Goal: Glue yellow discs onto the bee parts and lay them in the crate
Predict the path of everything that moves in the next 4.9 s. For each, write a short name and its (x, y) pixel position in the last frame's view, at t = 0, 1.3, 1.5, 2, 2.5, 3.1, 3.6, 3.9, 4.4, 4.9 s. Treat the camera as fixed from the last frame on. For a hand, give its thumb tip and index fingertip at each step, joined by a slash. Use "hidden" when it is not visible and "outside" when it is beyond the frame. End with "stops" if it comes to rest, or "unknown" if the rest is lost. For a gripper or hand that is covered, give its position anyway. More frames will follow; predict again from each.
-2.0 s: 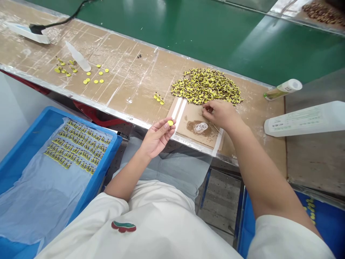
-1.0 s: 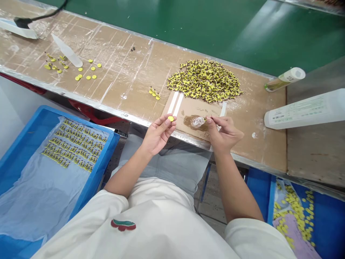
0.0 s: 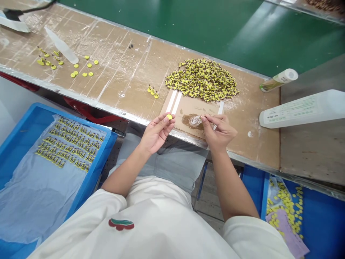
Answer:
yellow disc: (169, 117) (171, 118) (174, 120) (179, 125) (178, 125) (177, 125) (175, 125) (173, 125) (170, 123) (161, 119)
yellow and brown bee part: (201, 117) (208, 118) (210, 117) (186, 124) (182, 124) (179, 125) (177, 125) (175, 125) (172, 124) (162, 119)
left hand: (168, 119)/(170, 114) (169, 121)/(170, 114) (172, 122)/(174, 116) (178, 126)/(181, 121) (176, 126)/(180, 121) (177, 127)/(178, 121) (176, 127)/(177, 122) (174, 126)/(174, 122) (172, 126)/(173, 120) (162, 122)/(160, 120)
right hand: (203, 119)/(206, 116) (211, 118)/(214, 114) (214, 117)/(217, 114) (191, 125)/(195, 120) (186, 125)/(190, 121) (183, 127)/(187, 123) (181, 126)/(184, 122) (178, 126)/(181, 123) (175, 124)/(177, 120) (165, 119)/(168, 115)

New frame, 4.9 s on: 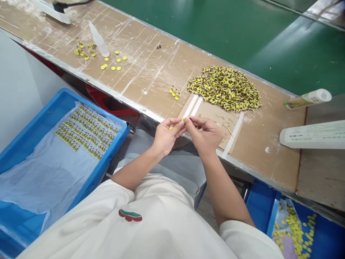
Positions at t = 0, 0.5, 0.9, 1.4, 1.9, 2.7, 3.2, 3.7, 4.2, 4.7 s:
yellow disc: (184, 120) (176, 116) (174, 116) (173, 112) (180, 103) stops
yellow and brown bee part: (185, 120) (178, 116) (176, 115) (175, 111) (181, 101) stops
yellow disc: hidden hidden hidden hidden (161, 123) (161, 123) (171, 126) (187, 126) (191, 128) (186, 122)
left hand: (186, 123)/(183, 121) (177, 119)/(174, 117) (174, 118)/(173, 116) (172, 116)/(172, 113) (160, 112)/(169, 111) (157, 112)/(167, 109) (168, 115)/(179, 113) (182, 122)/(186, 118) (191, 128)/(195, 124) (184, 122)/(187, 118)
right hand: (188, 120)/(190, 117) (180, 114)/(182, 111) (178, 113)/(181, 110) (177, 111)/(180, 107) (183, 100)/(185, 99) (179, 110)/(182, 104) (173, 130)/(177, 122) (190, 126)/(193, 126) (192, 131)/(193, 129) (233, 122)/(242, 117)

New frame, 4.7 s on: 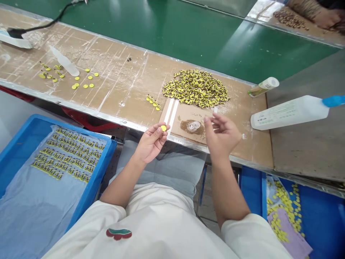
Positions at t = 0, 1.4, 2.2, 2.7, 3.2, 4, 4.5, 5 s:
yellow disc: (163, 128) (167, 126) (168, 125) (168, 125) (168, 125) (174, 130) stops
yellow and brown bee part: hidden (214, 113) (201, 123) (198, 124) (200, 124) (193, 127) (178, 131) (176, 131)
left hand: (162, 129)/(164, 124) (166, 129)/(166, 122) (167, 128)/(169, 122) (167, 128)/(168, 123) (167, 128)/(167, 122) (172, 130)/(175, 125) stops
right hand: (205, 120)/(212, 114) (216, 115)/(214, 114) (204, 124)/(205, 121) (201, 125)/(202, 122) (202, 126)/(202, 121) (197, 128)/(201, 124) (183, 131)/(187, 126) (180, 133)/(184, 128)

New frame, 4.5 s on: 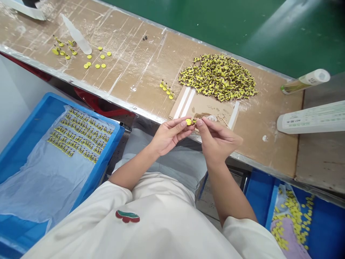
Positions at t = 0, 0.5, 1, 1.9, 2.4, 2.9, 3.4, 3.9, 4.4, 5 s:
yellow disc: (189, 122) (188, 122) (186, 122) (182, 120) (175, 116) (160, 106) (154, 95) (155, 95) stops
yellow and brown bee part: (194, 122) (191, 122) (188, 123) (183, 120) (176, 116) (161, 107) (154, 93) (156, 92) stops
yellow disc: hidden hidden hidden hidden hidden hidden (137, 121) (137, 120) (135, 119) (163, 149)
left hand: (187, 123)/(190, 117) (186, 124)/(189, 118) (185, 124)/(187, 119) (183, 123)/(180, 121) (174, 119)/(172, 117) (158, 111)/(158, 108) (131, 106)/(142, 102) (129, 107)/(141, 101) (135, 110)/(139, 101) (170, 141)/(175, 135)
right hand: (199, 123)/(204, 118) (195, 125)/(200, 120) (193, 125)/(196, 120) (188, 121)/(190, 117) (179, 116)/(182, 112) (164, 106)/(169, 101) (156, 93)/(157, 90) (155, 95)/(158, 90) (166, 122)/(167, 115) (168, 151)/(168, 145)

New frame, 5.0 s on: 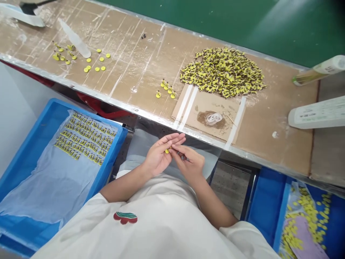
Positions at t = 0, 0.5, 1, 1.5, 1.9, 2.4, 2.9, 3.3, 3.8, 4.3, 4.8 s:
yellow disc: (167, 151) (193, 144) (188, 150) (181, 142) (179, 139) stops
yellow and brown bee part: hidden hidden hidden hidden hidden (227, 97) (233, 98) (233, 112) (224, 115) stops
left hand: (174, 142)/(178, 136) (186, 145)/(190, 139) (189, 150)/(192, 147) (182, 145)/(181, 138) (178, 140)/(179, 135) stops
right hand: (172, 152)/(172, 146) (197, 146)/(201, 144) (191, 150)/(195, 144) (238, 120)/(244, 116) (226, 99)/(231, 95) (227, 97)/(234, 90) (235, 99)/(237, 96) (239, 111)/(244, 106) (227, 119)/(232, 116) (225, 119)/(228, 116) (225, 119)/(227, 115)

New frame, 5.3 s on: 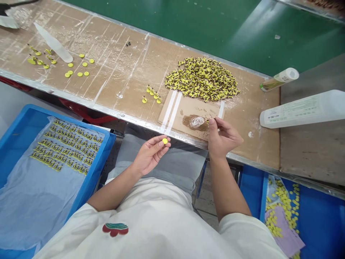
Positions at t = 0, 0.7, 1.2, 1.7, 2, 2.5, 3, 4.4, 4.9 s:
yellow disc: (165, 141) (183, 135) (182, 136) (180, 136) (178, 137) (172, 133) (168, 132) (144, 107) (139, 108)
yellow and brown bee part: (208, 122) (191, 135) (186, 136) (183, 137) (179, 138) (174, 135) (170, 133) (143, 104) (139, 105)
left hand: (164, 143)/(165, 136) (181, 136)/(185, 130) (180, 135)/(185, 131) (178, 136)/(183, 132) (177, 136)/(181, 132) (174, 136)/(175, 130) (170, 135)/(168, 133) (125, 124)/(132, 120) (123, 123)/(133, 120)
right hand: (211, 121)/(215, 118) (195, 136)/(201, 132) (190, 137)/(197, 131) (188, 139)/(192, 134) (185, 140)/(189, 134) (178, 138)/(177, 134) (175, 133)/(177, 129) (146, 106)/(148, 101) (137, 140)/(134, 131)

